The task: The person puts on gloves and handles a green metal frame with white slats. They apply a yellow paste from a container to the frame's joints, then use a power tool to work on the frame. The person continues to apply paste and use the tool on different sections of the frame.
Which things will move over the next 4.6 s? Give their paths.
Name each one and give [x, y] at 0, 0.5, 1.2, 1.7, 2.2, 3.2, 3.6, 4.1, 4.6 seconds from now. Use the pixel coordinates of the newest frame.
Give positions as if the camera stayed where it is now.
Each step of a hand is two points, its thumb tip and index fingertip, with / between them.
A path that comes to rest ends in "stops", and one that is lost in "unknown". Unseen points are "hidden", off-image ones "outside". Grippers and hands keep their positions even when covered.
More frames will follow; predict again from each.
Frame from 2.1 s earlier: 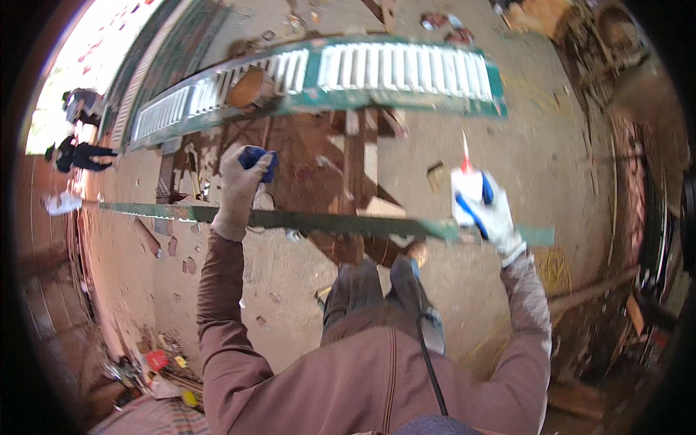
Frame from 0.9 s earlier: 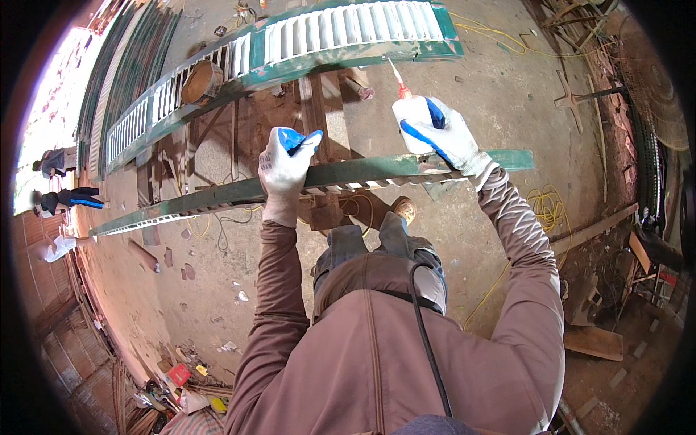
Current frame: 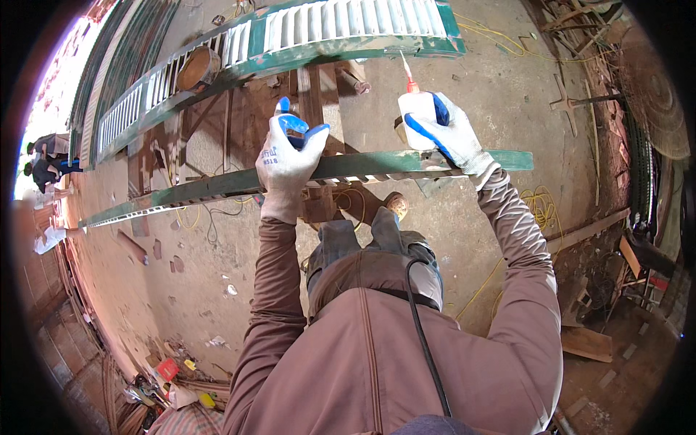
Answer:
white glue bottle with red nozzle: [419, 117] [416, 113] [418, 113] [426, 109] [449, 95] [415, 50] [231, 93] [198, 83] [230, 34]
round tin of yellow filler: [198, 70] [198, 70] [198, 70] [198, 70] [198, 70] [198, 70] [198, 70] [198, 70] [223, 50]
left hand: [325, 128]/[297, 123] [338, 135]/[259, 93] [323, 125]/[300, 108] [325, 122]/[308, 121] [349, 162]/[331, 151] [267, 266]/[259, 262] [262, 288]/[256, 287] [214, 322]/[218, 326] [203, 288]/[208, 293]
right hand: [410, 120]/[411, 104] [405, 119]/[409, 99] [410, 114]/[411, 99] [418, 111]/[417, 94] [445, 92]/[448, 78] [414, 46]/[414, 21] [223, 98]/[221, 62] [186, 84]/[197, 72] [217, 43]/[234, 22]

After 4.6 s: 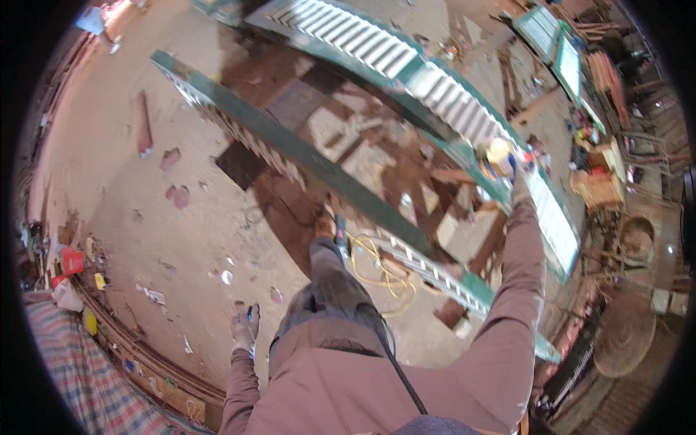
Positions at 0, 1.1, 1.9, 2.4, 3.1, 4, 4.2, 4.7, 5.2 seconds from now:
white glue bottle with red nozzle: [515, 160] [503, 156] [346, 24] [352, 35] [453, 97] [373, 166] [339, 162] [301, 163] [233, 103]
round tin of yellow filler: [498, 158] [496, 152] [333, 23] [342, 33] [328, 29] stops
left hand: [257, 307]/[251, 311] [198, 266]/[203, 276] [203, 291]/[199, 292] [146, 146]/[146, 145] [322, 45]/[323, 39] [197, 71]/[200, 67] [194, 84]/[197, 79] [206, 80]/[216, 75] [185, 98]/[210, 61]
right hand: [508, 155]/[520, 152] [486, 170]/[511, 161] [342, 44]/[358, 16] [339, 35]/[362, 30] [449, 100]/[466, 90] [370, 175]/[403, 168] [333, 170]/[370, 162] [292, 172]/[332, 164] [217, 110]/[257, 86]

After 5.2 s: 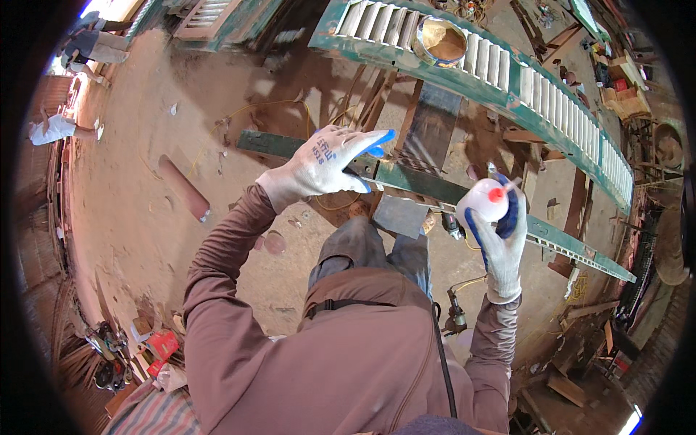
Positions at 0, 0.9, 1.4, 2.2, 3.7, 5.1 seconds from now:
white glue bottle with red nozzle: [484, 202] [452, 158] [451, 157] [455, 157] [475, 103] [446, 50]
left hand: [363, 185]/[387, 132] [357, 184]/[363, 143] [359, 186]/[364, 141] [360, 185]/[363, 140] [289, 172]/[234, 136] [382, 259]/[372, 254]
right hand: [468, 213]/[498, 178] [446, 174]/[437, 140] [450, 175]/[435, 144] [452, 175]/[443, 138] [465, 97]/[480, 84] [442, 324]/[453, 323]

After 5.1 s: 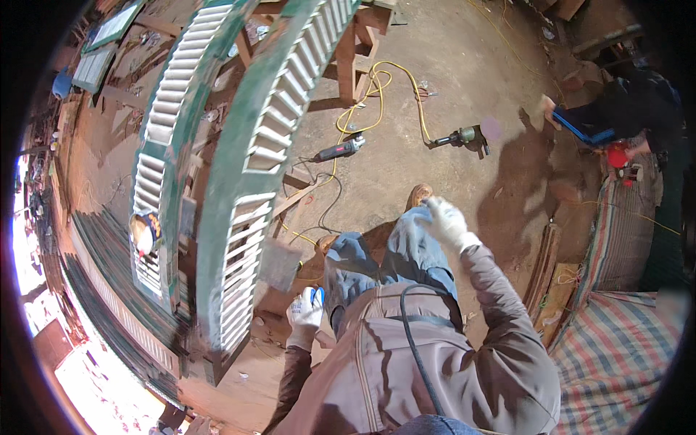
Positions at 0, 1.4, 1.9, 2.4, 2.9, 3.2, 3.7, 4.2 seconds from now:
green shutter with white slats: [266, 125] [266, 125] [266, 125] [266, 125] [266, 125] [273, 139] [284, 153] [285, 143]
angle grinder with yellow-rimmed sanding pad: [339, 150] [362, 153] [447, 152] [449, 101] [402, 72] [330, 67] [251, 132] [298, 42]
left hand: [319, 290]/[314, 297] [360, 171]/[349, 164] [439, 188]/[426, 171] [475, 149]/[456, 150] [400, 184]/[358, 164] [252, 234]/[200, 235] [248, 240]/[217, 238] [255, 237]/[221, 243]
right hand: [418, 220]/[425, 201] [398, 191]/[406, 187] [439, 153]/[459, 149] [438, 80]/[441, 59] [372, 67]/[367, 27] [305, 96]/[288, 42] [257, 159]/[237, 96] [287, 63]/[278, 17]

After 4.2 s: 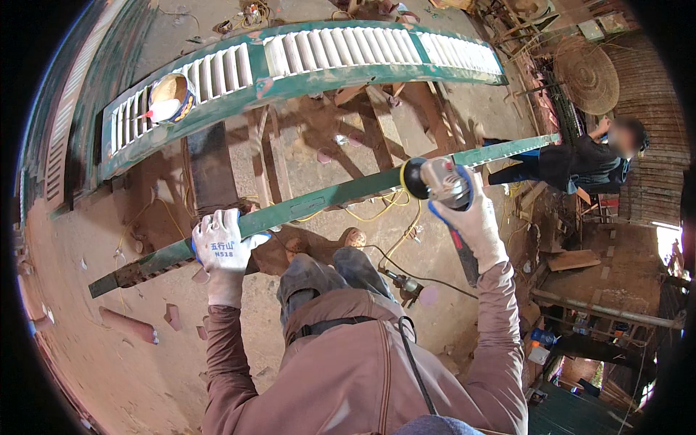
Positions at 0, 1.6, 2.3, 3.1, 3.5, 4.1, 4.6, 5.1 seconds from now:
green shutter with white slats: [337, 196] [396, 180] [466, 165] [459, 161] [478, 156] [481, 155] [474, 161] [470, 161]
angle grinder with yellow-rimmed sanding pad: [448, 196] [499, 178] [524, 173] [536, 163] [553, 153] [563, 149] stops
left hand: [263, 240]/[232, 212] [246, 244]/[227, 213] [449, 189]/[448, 141] [438, 179]/[434, 152] [435, 179]/[428, 158] [436, 178]/[433, 158] [425, 184]/[421, 161] [424, 184]/[420, 160]
right hand: [433, 203]/[458, 166] [489, 179]/[508, 159] [520, 178]/[528, 157] [532, 166]/[541, 151] [549, 153]/[556, 144] [559, 146]/[565, 138] stops

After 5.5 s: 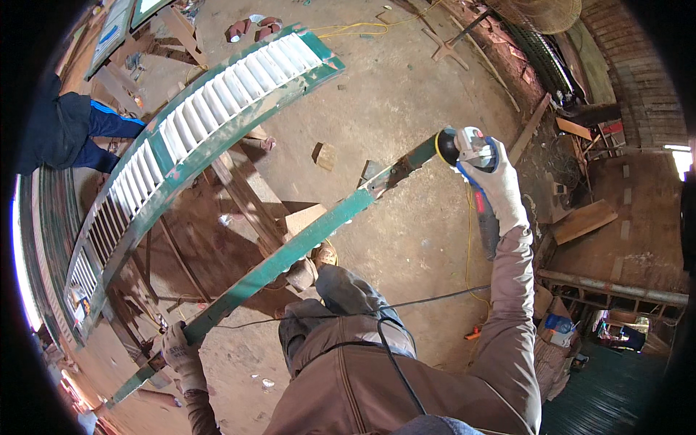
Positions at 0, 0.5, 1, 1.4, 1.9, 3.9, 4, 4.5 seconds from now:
green shutter with white slats: [294, 251] [294, 251] [249, 282] [206, 324] [173, 352] [124, 398] [125, 396] [115, 400]
angle grinder with yellow-rimmed sanding pad: [476, 163] [474, 155] [463, 161] [443, 183] [335, 343] [123, 399] [123, 399] [115, 404]
left hand: [197, 338]/[179, 323] [200, 336]/[181, 324] [201, 329]/[190, 327] [199, 306]/[196, 301] [172, 348]/[144, 325] [121, 404]/[105, 388] [120, 402]/[105, 389] [118, 396]/[110, 390]
right hand: [461, 164]/[486, 140] [458, 156]/[485, 133] [451, 151]/[467, 122] [419, 171]/[434, 139] [313, 344]/[323, 312] [125, 404]/[110, 383] [126, 404]/[110, 384] [118, 408]/[105, 391]

